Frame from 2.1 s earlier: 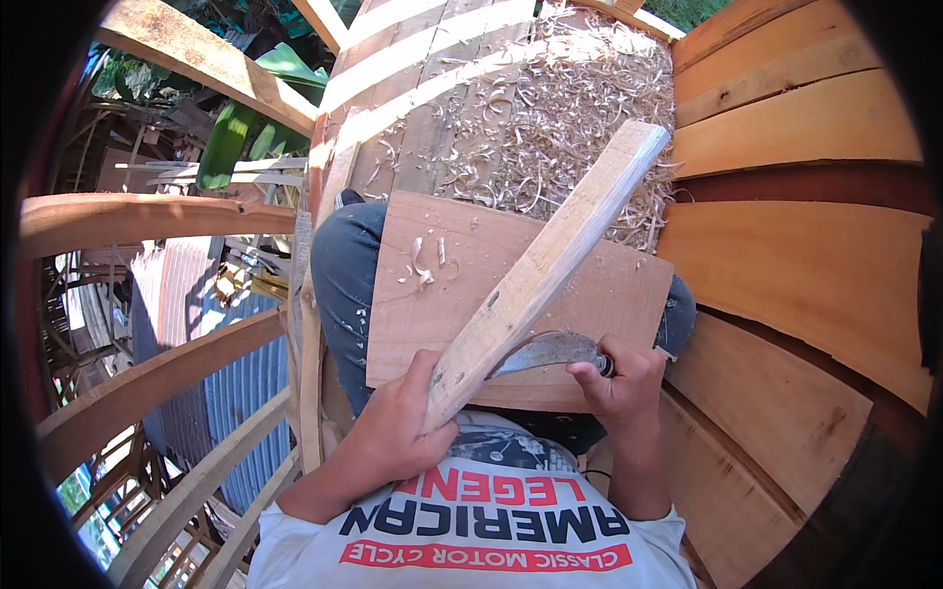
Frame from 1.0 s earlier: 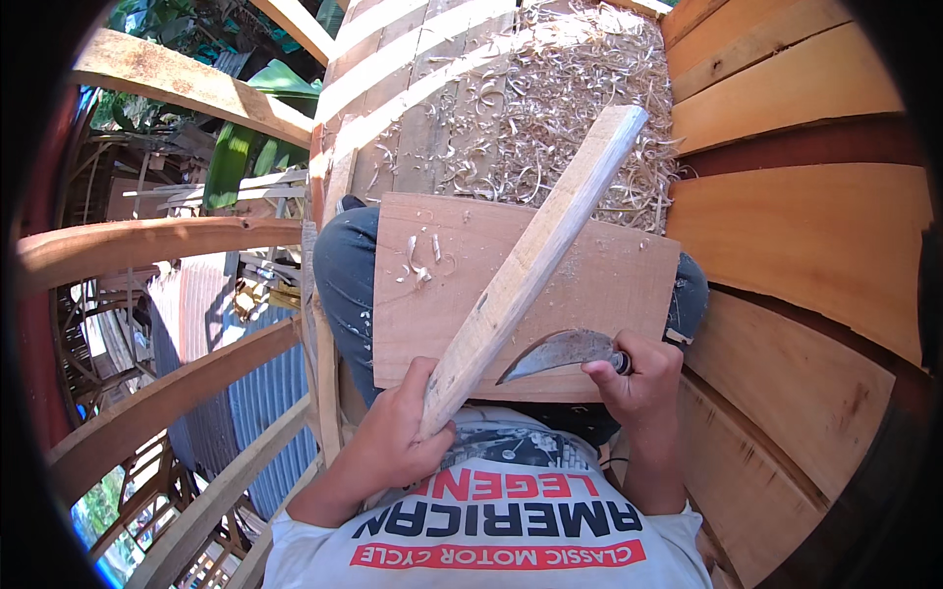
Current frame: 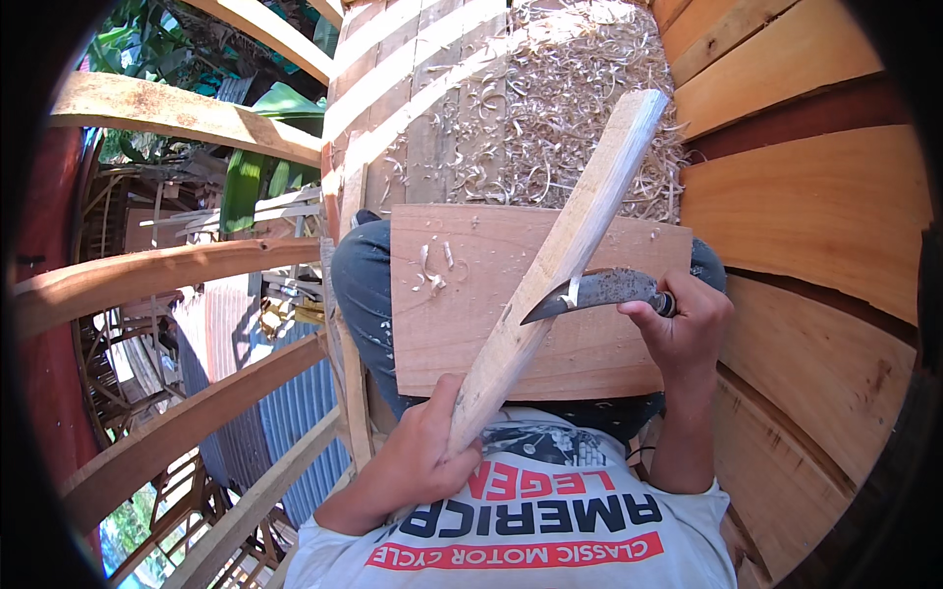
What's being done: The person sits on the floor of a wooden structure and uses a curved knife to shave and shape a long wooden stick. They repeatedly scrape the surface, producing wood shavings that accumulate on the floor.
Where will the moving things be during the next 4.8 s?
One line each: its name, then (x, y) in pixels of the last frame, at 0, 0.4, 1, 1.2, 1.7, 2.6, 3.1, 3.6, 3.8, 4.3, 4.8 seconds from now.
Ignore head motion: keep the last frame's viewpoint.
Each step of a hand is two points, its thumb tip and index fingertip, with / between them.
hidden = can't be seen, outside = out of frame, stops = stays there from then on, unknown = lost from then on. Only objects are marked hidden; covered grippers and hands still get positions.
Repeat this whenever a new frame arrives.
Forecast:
long wooden stick: (557, 268) (519, 274) (543, 289) (549, 282) (534, 289) (559, 282) (542, 271) (551, 272) (549, 271) (557, 267) (548, 278)
curved knife: (604, 289) (697, 244) (569, 301) (573, 300) (539, 323) (586, 299) (658, 273) (565, 342) (572, 334) (584, 332) (610, 278)
left hand: (472, 443)/(472, 387) (459, 435)/(454, 388) (461, 449)/(465, 396) (462, 451)/(462, 396) (458, 450)/(463, 400) (474, 450)/(482, 401) (472, 415)/(451, 364) (485, 407)/(456, 348) (487, 409)/(456, 349) (490, 407)/(465, 353) (495, 414)/(471, 361)
right hand: (605, 306)/(669, 310) (680, 263)/(694, 292) (575, 321)/(635, 323) (578, 321)/(640, 324) (565, 332)/(619, 337) (615, 316)/(646, 328) (648, 302)/(665, 320) (578, 362)/(615, 363) (584, 347)/(630, 350) (596, 344)/(640, 350) (629, 288)/(664, 305)

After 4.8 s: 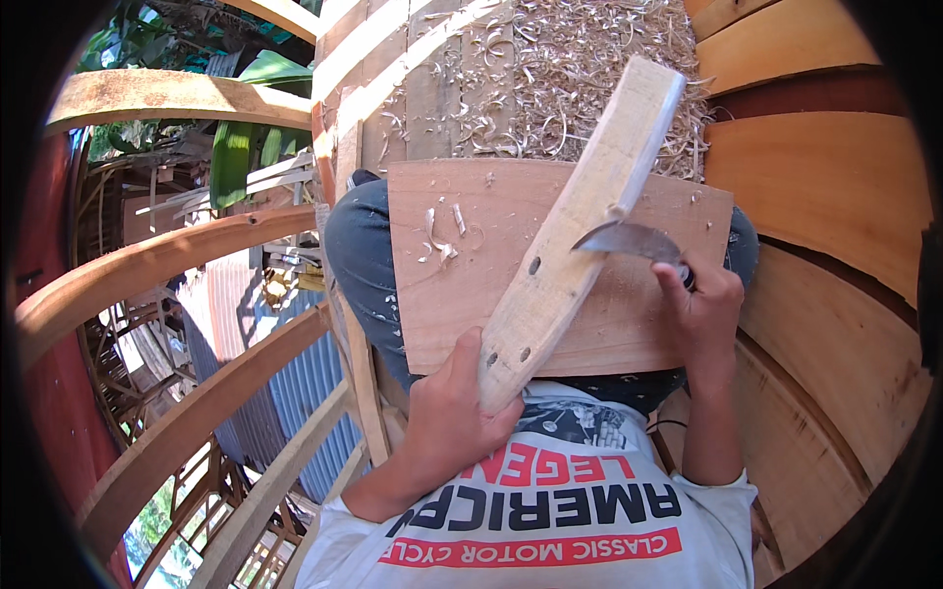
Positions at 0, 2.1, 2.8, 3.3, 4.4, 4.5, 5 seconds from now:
long wooden stick: (572, 241) (567, 221) (587, 229) (572, 232) (573, 227) (572, 222) (576, 233)
curved knife: (639, 241) (726, 208) (708, 212) (631, 252) (665, 236) (591, 319) (681, 194)
left hand: (515, 393)/(487, 336) (519, 375)/(473, 320) (532, 383)/(491, 329) (530, 384)/(498, 330) stops
right hand: (663, 255)/(696, 273) (722, 236)/(744, 270) (711, 235)/(736, 268) (635, 281)/(685, 294) (670, 264)/(703, 283) (614, 325)/(663, 329) (681, 227)/(712, 254)

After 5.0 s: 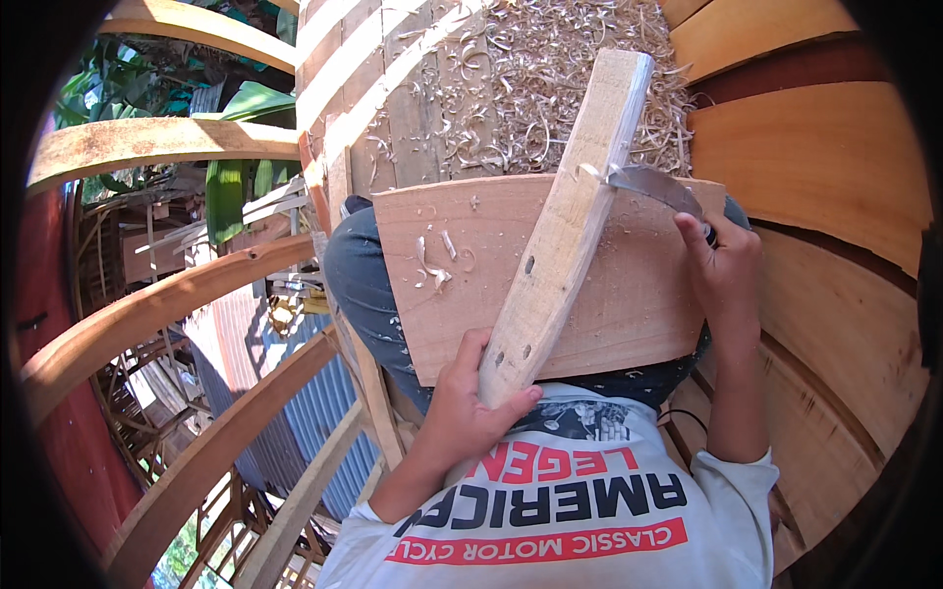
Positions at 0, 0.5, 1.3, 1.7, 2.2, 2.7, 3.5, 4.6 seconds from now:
long wooden stick: (566, 239) (539, 233) (548, 219) (567, 239) (592, 235) (594, 244) (597, 232) (608, 239)
curved knife: (666, 188) (561, 314) (577, 270) (676, 104) (668, 256) (692, 187) (649, 251) (699, 202)
right hand: (668, 222)/(703, 244) (574, 335)/(636, 323) (608, 272)/(659, 278) (688, 139)/(719, 181) (687, 272)/(715, 289) (703, 205)/(737, 233) (652, 271)/(706, 279) (702, 221)/(729, 246)

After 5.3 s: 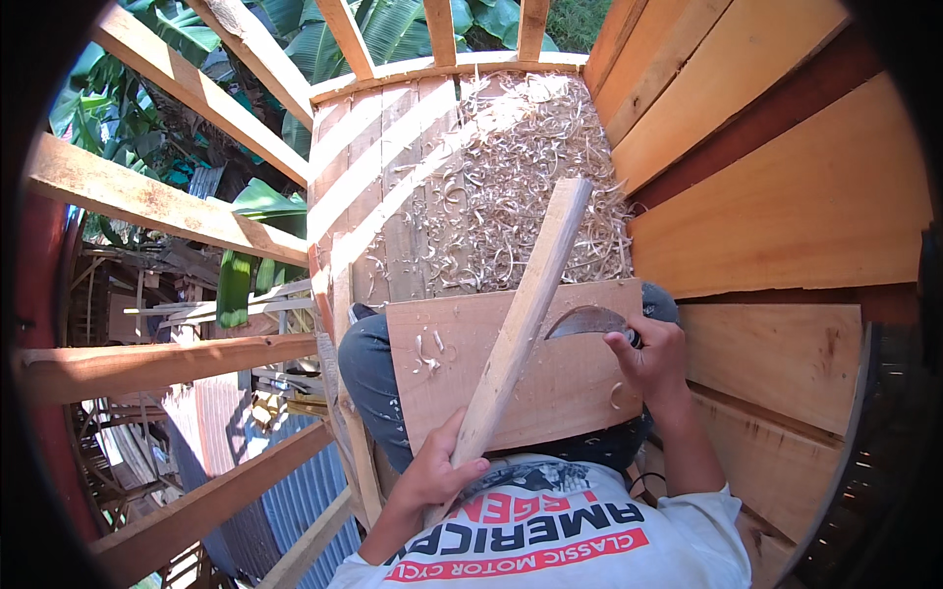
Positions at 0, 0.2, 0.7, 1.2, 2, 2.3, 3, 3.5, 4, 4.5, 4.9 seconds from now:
long wooden stick: (520, 330) (507, 328) (518, 324) (497, 333) (522, 327) (529, 329) (531, 329) (585, 368) (535, 337) (615, 399) (547, 351)
curved knife: (597, 320) (544, 375) (560, 344) (630, 292) (536, 375) (551, 365) (552, 353) (673, 227) (544, 360) (699, 228) (585, 325)
left hand: (488, 463)/(485, 416) (466, 458)/(480, 442) (494, 467)/(484, 440) (460, 474)/(476, 459) (482, 471)/(492, 451) (491, 472)/(495, 454) (485, 467)/(493, 451) (523, 492)/(516, 469) (504, 472)/(497, 453) (532, 509)/(533, 463) (500, 480)/(499, 470)
right hand: (595, 339)/(630, 346) (554, 385)/(597, 380) (570, 362)/(624, 360) (636, 309)/(657, 326) (546, 392)/(605, 378) (558, 382)/(623, 366) (579, 348)/(611, 359) (669, 266)/(671, 282) (588, 347)/(599, 359) (690, 261)/(693, 280) (633, 316)/(641, 328)

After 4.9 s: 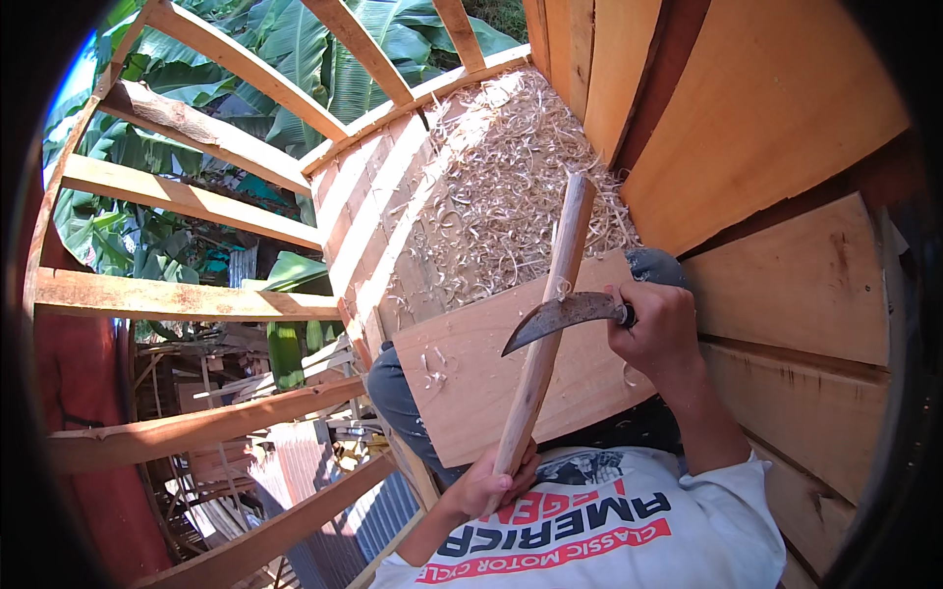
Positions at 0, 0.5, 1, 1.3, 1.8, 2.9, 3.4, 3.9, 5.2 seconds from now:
long wooden stick: (542, 345) (551, 339) (490, 344) (488, 352) (507, 387) (519, 392) (383, 349) (361, 377) (359, 356)
curved knife: (569, 311) (615, 194) (593, 229) (538, 287) (542, 299) (555, 275) (610, 216) (616, 246) (624, 230)
left hand: (509, 475)/(524, 466) (531, 487)/(532, 463) (467, 437)/(513, 412) (456, 418)/(502, 407) (464, 447)/(511, 454) (479, 461)/(521, 476) (428, 456)/(431, 440) (420, 454)/(417, 439) (424, 446)/(418, 431)
right hand: (614, 289)/(629, 299) (637, 207)/(649, 228) (598, 269)/(613, 274) (570, 310)/(579, 301) (575, 323)/(594, 322) (588, 303)/(609, 307) (624, 252)/(641, 257) (628, 283)/(652, 291) (621, 276)/(644, 286)

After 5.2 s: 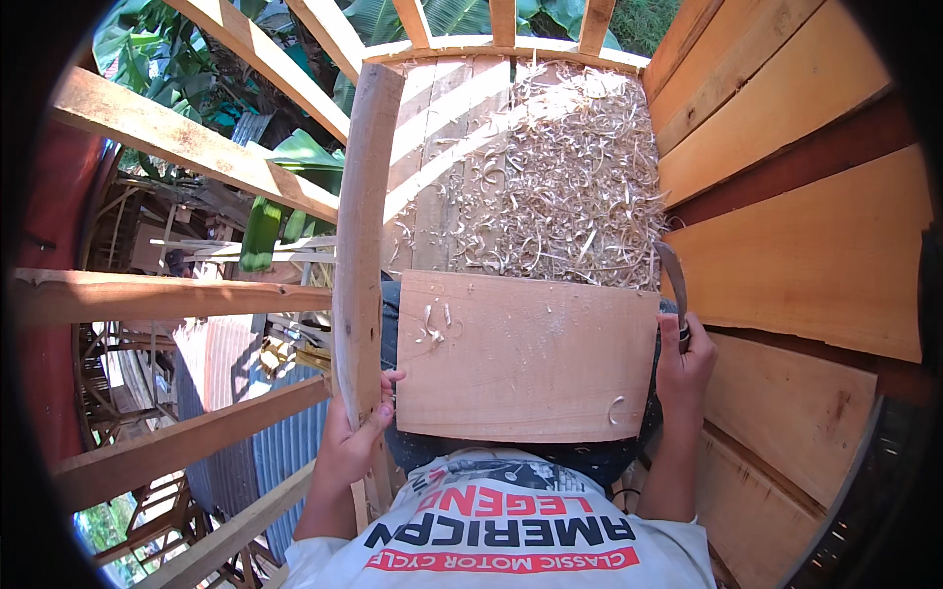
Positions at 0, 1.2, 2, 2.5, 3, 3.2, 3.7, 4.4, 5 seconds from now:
long wooden stick: (358, 280) (527, 307) (521, 314) (515, 337) (512, 354) (513, 353) (507, 362) (489, 400) (499, 403)
curved knife: (675, 280) (560, 281) (586, 283) (550, 355) (556, 309) (562, 305) (561, 334) (504, 388) (565, 338)
left hand: (393, 404)/(390, 385) (482, 413)/(496, 408) (476, 407)/(501, 395) (462, 448)/(484, 428) (475, 442)/(492, 421) (477, 439)/(492, 419) (458, 454)/(477, 443) (427, 459)/(453, 475) (440, 466)/(467, 480)
right hand: (653, 319)/(665, 337) (576, 298)/(615, 314) (602, 305)/(628, 331) (566, 381)/(596, 393) (570, 331)/(607, 339) (574, 325)/(611, 335) (580, 358)/(611, 376) (523, 407)/(563, 411) (579, 359)/(616, 379)

